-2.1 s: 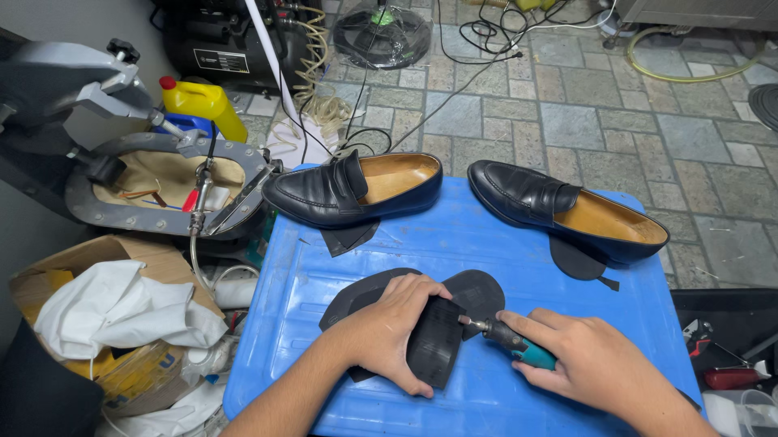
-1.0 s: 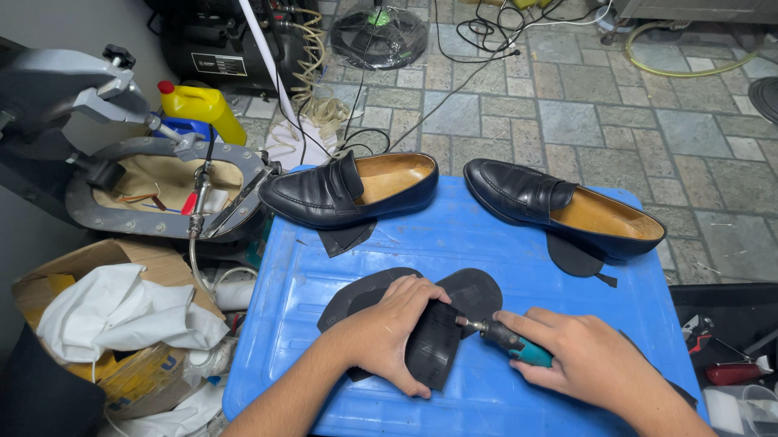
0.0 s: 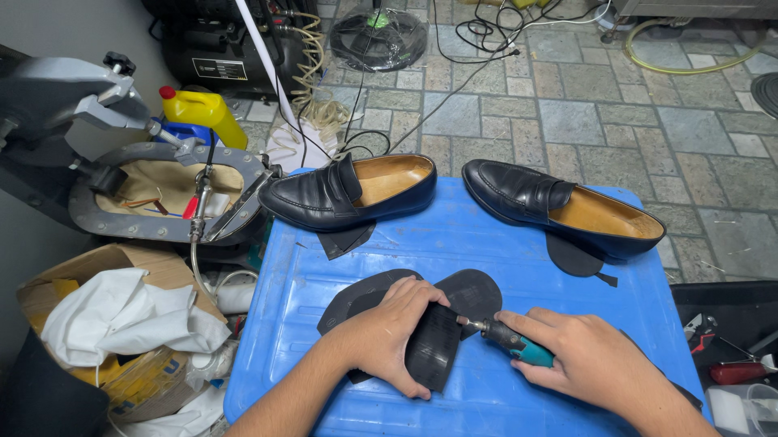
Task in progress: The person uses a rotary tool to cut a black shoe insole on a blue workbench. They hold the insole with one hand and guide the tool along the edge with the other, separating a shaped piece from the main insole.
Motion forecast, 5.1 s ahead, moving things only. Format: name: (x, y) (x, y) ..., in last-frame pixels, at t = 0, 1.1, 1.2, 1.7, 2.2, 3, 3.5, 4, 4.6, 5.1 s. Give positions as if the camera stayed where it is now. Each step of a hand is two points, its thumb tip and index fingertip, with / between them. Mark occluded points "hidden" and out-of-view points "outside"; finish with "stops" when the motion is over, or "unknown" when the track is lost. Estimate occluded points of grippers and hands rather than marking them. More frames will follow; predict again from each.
teal and black rotary tool: (518, 345) (518, 349) (518, 348) (513, 356) (516, 327) (499, 324) (496, 329) (495, 329) (514, 321) (497, 325)
black shoe insole piece: (429, 345) (430, 346) (430, 347) (430, 346) (407, 312) (404, 322) stops
left hand: (422, 399)/(443, 301) (421, 400)/(445, 305) (421, 400)/(444, 305) (423, 401)/(445, 303) (431, 276)/(434, 270) (436, 287)/(439, 289) stops
right hand: (514, 369)/(495, 315) (511, 376)/(494, 320) (514, 374)/(496, 320) (515, 384)/(490, 330) (505, 353)/(491, 296) (490, 349)/(481, 293) (488, 354)/(481, 300) (486, 352)/(482, 296) (497, 340)/(497, 283) (488, 346)/(484, 292)

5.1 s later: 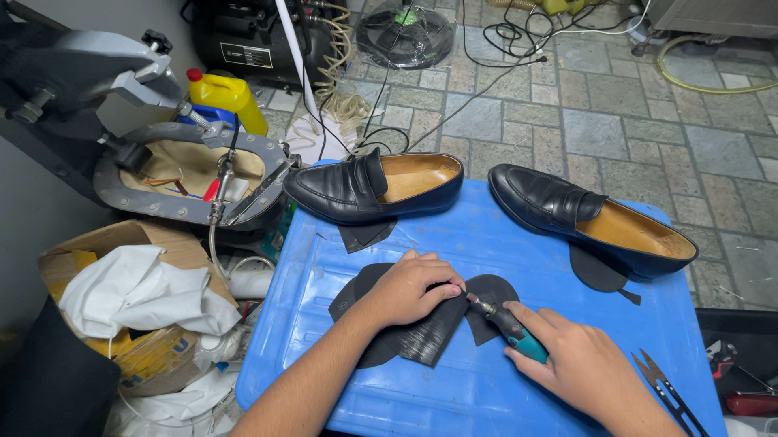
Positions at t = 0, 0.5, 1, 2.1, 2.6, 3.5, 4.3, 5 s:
teal and black rotary tool: (518, 335) (518, 337) (526, 337) (512, 346) (516, 336) (515, 340) (505, 353) (502, 356)
right hand: (508, 356)/(506, 301) (506, 356)/(505, 300) (511, 356)/(514, 300) (506, 366)/(497, 311) (503, 356)/(504, 300) (502, 360)/(502, 305) (501, 376)/(490, 318) (493, 381)/(488, 322)

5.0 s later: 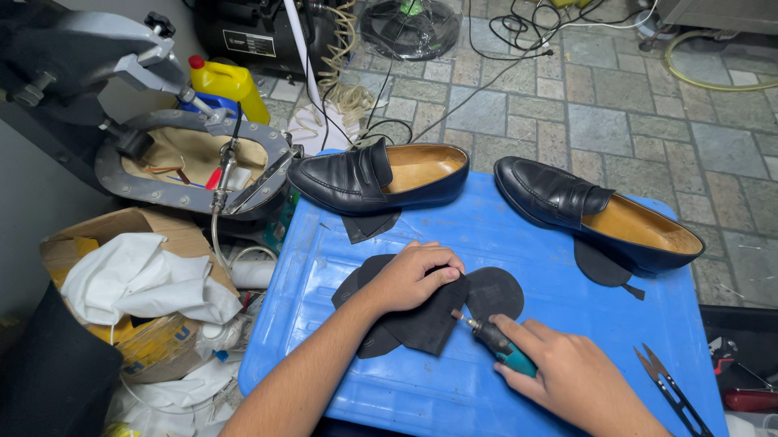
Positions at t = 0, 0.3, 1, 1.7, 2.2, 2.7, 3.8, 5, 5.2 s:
teal and black rotary tool: (506, 348) (504, 351) (501, 363) (497, 376) (497, 389) (510, 345) (544, 365) (509, 351) (510, 350)
black shoe insole piece: (423, 313) (421, 314) (421, 310) (420, 309) (420, 309) (421, 309) (431, 293) (429, 283) (428, 283)
left hand: (457, 273)/(460, 274) (456, 273)/(458, 274) (454, 270)/(457, 272) (454, 268)/(456, 268) (453, 266)/(455, 267) (454, 267)/(456, 268) (453, 328)/(435, 285) (434, 330)/(433, 296) (435, 329)/(434, 296)
right hand: (496, 373)/(492, 314) (501, 376)/(490, 317) (495, 390)/(483, 332) (492, 400)/(479, 343) (495, 416)/(474, 357) (495, 366)/(493, 308) (527, 390)/(524, 336) (491, 376)/(486, 318) (492, 377)/(488, 318)

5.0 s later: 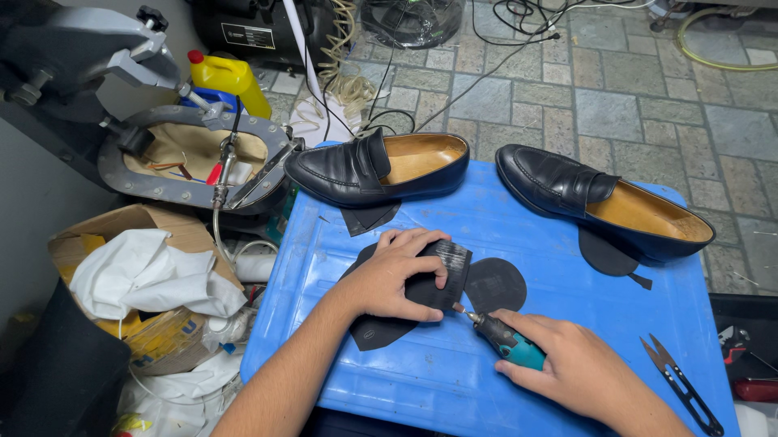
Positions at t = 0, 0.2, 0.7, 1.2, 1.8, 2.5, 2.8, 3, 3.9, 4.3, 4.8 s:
black shoe insole piece: (429, 277) (429, 277) (429, 276) (430, 276) (430, 277) (430, 276) (430, 276) (431, 276) (420, 326) stops
left hand: (435, 323)/(433, 289) (436, 322)/(434, 290) (437, 322)/(434, 290) (437, 321)/(434, 290) (438, 321)/(434, 290) (438, 321)/(434, 290) (440, 321)/(434, 291) (440, 320)/(434, 290) (457, 290)/(458, 291) stops

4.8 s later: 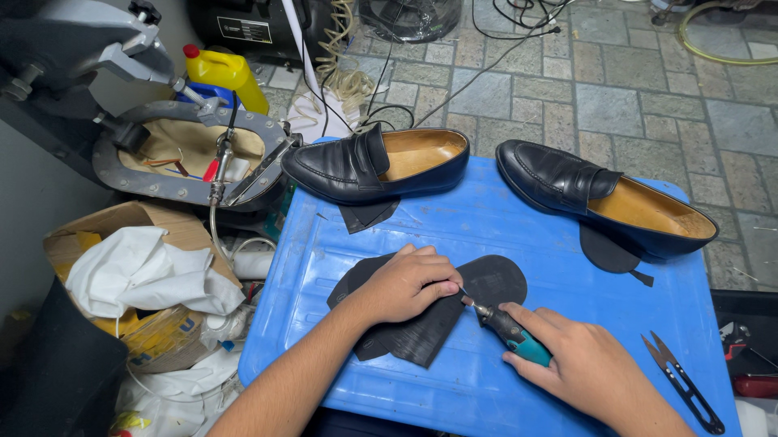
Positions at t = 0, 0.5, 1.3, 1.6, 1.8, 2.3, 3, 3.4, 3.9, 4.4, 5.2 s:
teal and black rotary tool: (518, 339) (513, 345) (512, 346) (511, 345) (531, 343) (513, 321) (506, 312) (506, 312) (506, 312) (501, 329) (493, 346)
left hand: (457, 290)/(457, 293) (457, 289)/(457, 292) (456, 288)/(456, 292) (455, 289)/(454, 292) (451, 278)/(451, 279) (449, 271)/(447, 273) (444, 269)/(444, 274) stops
right hand: (502, 360)/(501, 302) (499, 368)/(496, 311) (498, 366)/(496, 308) (498, 370)/(494, 314) (512, 361)/(509, 301) (499, 343)/(495, 286) (490, 333)/(489, 279) (489, 332)/(488, 278) (490, 337)/(488, 283) (486, 351)/(480, 295) (484, 368)/(471, 310)

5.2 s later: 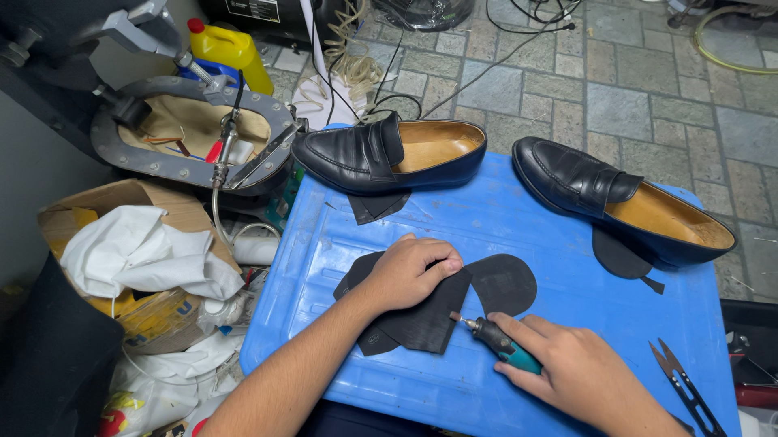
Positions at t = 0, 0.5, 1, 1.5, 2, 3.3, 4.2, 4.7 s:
teal and black rotary tool: (508, 348) (504, 356) (502, 370) (498, 387) (512, 344) (499, 381) (511, 345) (507, 354)
right hand: (499, 371)/(487, 311) (497, 381)/(487, 321) (494, 394)/(482, 337) (489, 409)/(477, 353) (498, 367)/(495, 306) (496, 406)/(482, 351) (497, 366)/(494, 306) (495, 376)/(489, 316)

